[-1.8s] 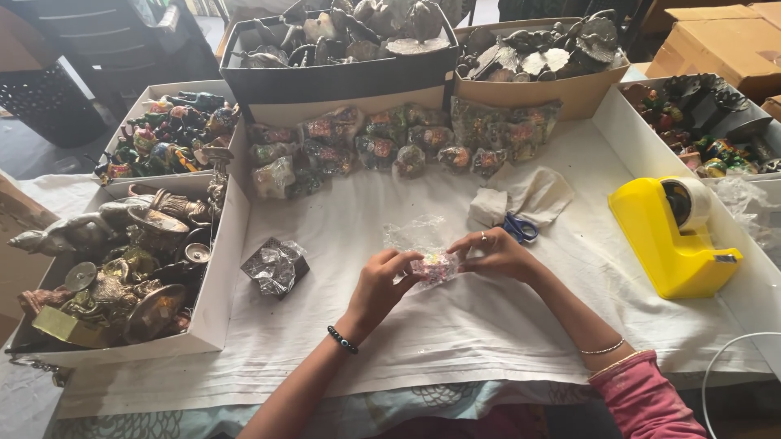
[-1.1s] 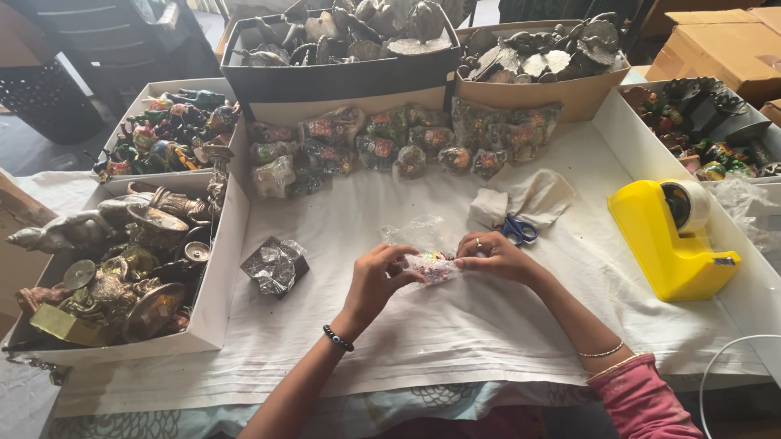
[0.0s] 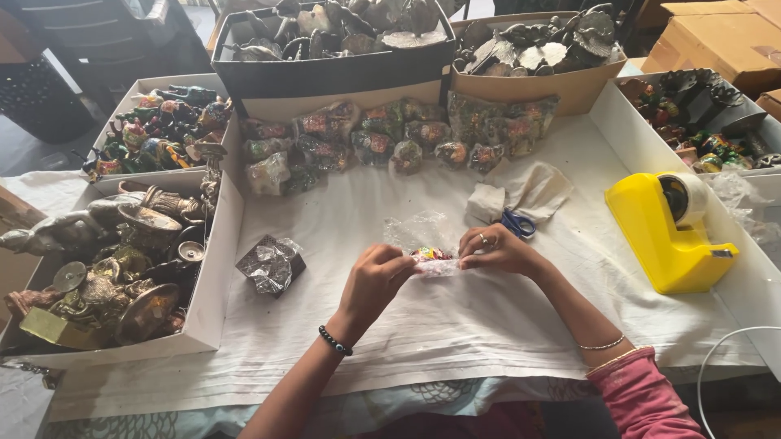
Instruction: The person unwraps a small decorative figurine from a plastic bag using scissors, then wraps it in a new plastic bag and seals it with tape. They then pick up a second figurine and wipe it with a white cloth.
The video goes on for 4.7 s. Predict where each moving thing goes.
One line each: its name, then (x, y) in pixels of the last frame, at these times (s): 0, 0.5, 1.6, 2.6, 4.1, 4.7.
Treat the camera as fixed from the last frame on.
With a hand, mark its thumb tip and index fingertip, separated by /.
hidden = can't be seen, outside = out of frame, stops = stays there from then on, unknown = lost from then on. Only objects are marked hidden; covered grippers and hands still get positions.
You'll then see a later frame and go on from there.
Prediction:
left hand: (419, 271)/(413, 262) (419, 256)/(411, 251) (416, 262)/(419, 254) (420, 266)/(421, 257) (413, 261)/(398, 229) (414, 268)/(419, 256)
right hand: (463, 268)/(459, 263) (456, 263)/(460, 264) (450, 213)/(447, 215) (429, 226)/(427, 227) (434, 274)/(425, 262) (442, 266)/(441, 259)

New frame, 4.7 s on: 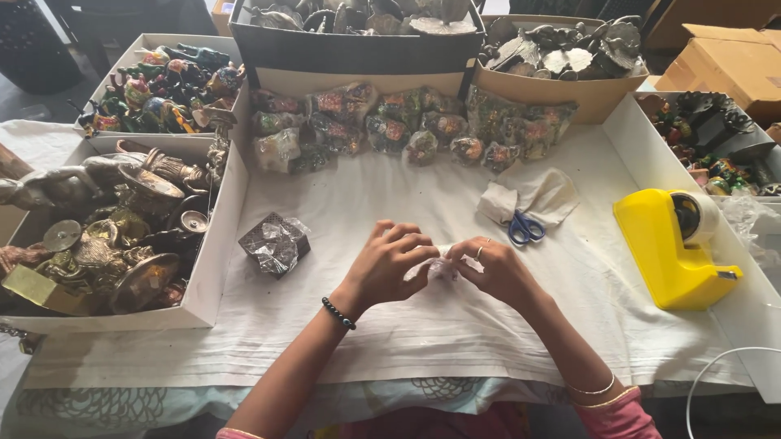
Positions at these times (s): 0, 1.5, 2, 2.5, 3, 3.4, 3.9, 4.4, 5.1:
small colorful figurine in clear plastic wrap: (442, 265) (458, 256) (456, 257) (456, 256) (457, 255) (453, 255) (443, 257) (447, 258) (449, 254)
left hand: (425, 264)/(432, 253) (443, 276)/(436, 267) (442, 277)/(435, 267) (441, 275)/(435, 266) (442, 275)/(436, 265) (442, 273)/(436, 263) (437, 281)/(432, 249) (433, 283)/(445, 250) (423, 275)/(443, 268)
right hand: (453, 266)/(453, 258) (713, 272)/(729, 269) (717, 269)/(726, 267) (741, 284)/(771, 278) (718, 293)/(755, 285) (737, 305)/(763, 297) (518, 264)/(483, 258) (509, 265)/(483, 267) (527, 241)/(511, 221)

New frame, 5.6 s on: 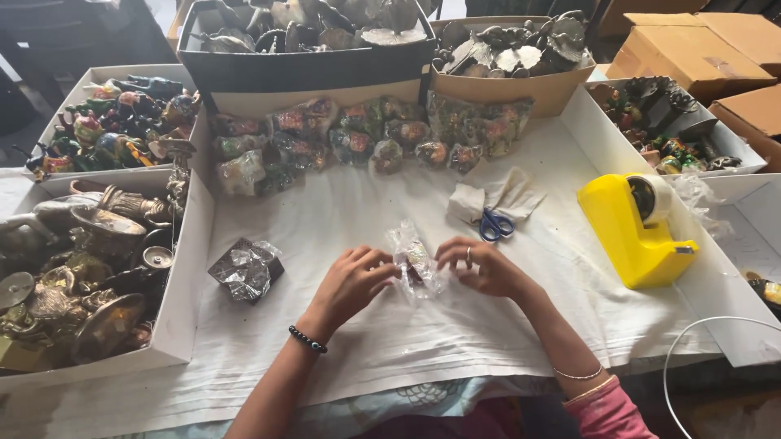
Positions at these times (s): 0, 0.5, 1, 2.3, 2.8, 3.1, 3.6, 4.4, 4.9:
small colorful figurine in clear plastic wrap: (414, 261) (410, 255) (410, 248) (418, 250) (417, 251) (415, 247) (416, 244) (415, 237) (410, 235)
left hand: (390, 283)/(396, 273) (395, 283)/(410, 275) (404, 273)/(409, 264) (413, 266)/(419, 267) (418, 269)/(416, 257) (416, 270)/(413, 258) (412, 271)/(413, 258) (410, 259)/(413, 253) (409, 258)/(401, 213)
right hand: (453, 274)/(439, 269) (429, 284)/(426, 274) (428, 283)/(426, 272) (567, 222)/(570, 220) (672, 233)/(673, 244) (687, 231)/(701, 225) (687, 260)/(705, 246) (468, 284)/(472, 272) (422, 249)/(430, 220)

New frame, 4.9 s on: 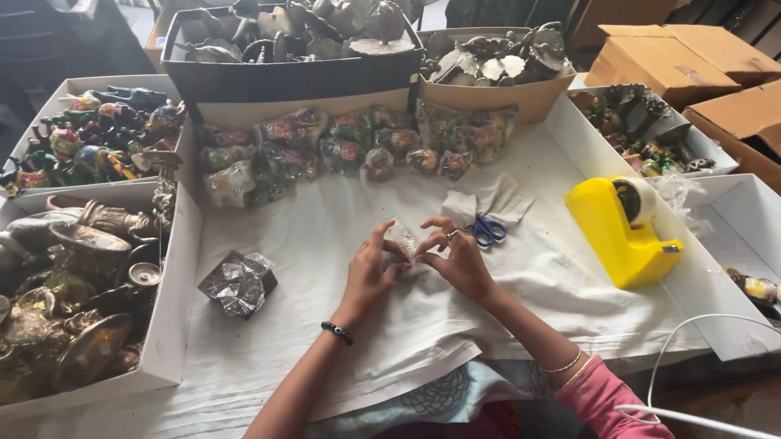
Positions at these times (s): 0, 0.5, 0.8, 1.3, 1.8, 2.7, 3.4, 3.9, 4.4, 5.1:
small colorful figurine in clear plastic wrap: (404, 244) (402, 245) (402, 244) (401, 246) (412, 246) (387, 241) (392, 250) (397, 249) (403, 248) (396, 257)
left hand: (404, 266)/(394, 222) (404, 267)/(386, 223) (397, 263)/(370, 232) (405, 269)/(377, 230) (416, 276)/(384, 214) (386, 265)/(376, 213) (386, 268)/(380, 218) (385, 268)/(383, 224) (402, 276)/(404, 241) (401, 256)/(407, 250)
right hand: (417, 257)/(424, 228) (409, 238)/(413, 214) (414, 250)/(411, 222) (413, 259)/(411, 224) (416, 269)/(411, 220) (432, 235)/(431, 218) (410, 261)/(411, 240) (426, 244)/(427, 237) (412, 257)/(407, 228) (422, 258)/(417, 252)

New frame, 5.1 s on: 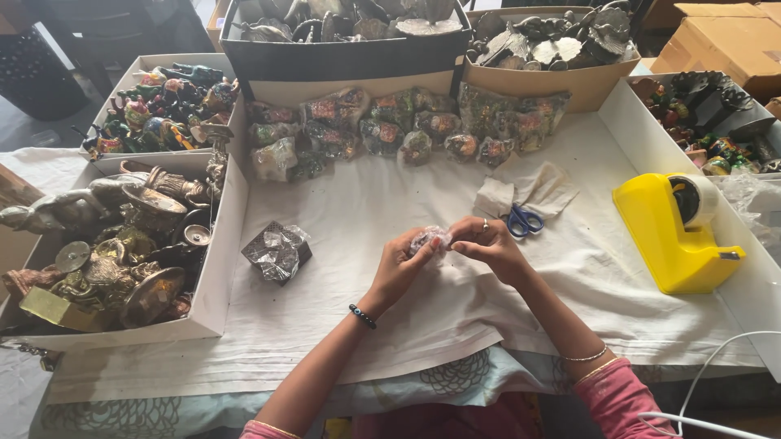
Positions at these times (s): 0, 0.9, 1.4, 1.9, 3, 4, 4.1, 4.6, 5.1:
small colorful figurine in clear plastic wrap: (430, 243) (435, 248) (434, 251) (434, 250) (439, 242) (441, 248) stops

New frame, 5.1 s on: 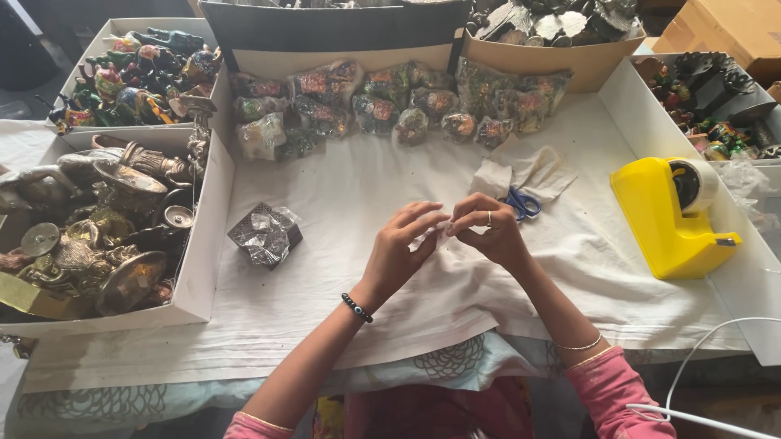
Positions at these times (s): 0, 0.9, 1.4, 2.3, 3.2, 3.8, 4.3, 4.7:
right hand: (450, 233)/(451, 229) (748, 222)/(753, 217) (714, 233)/(721, 235) (728, 247)/(751, 247) (718, 245)/(740, 248) (737, 248)/(753, 247) stops

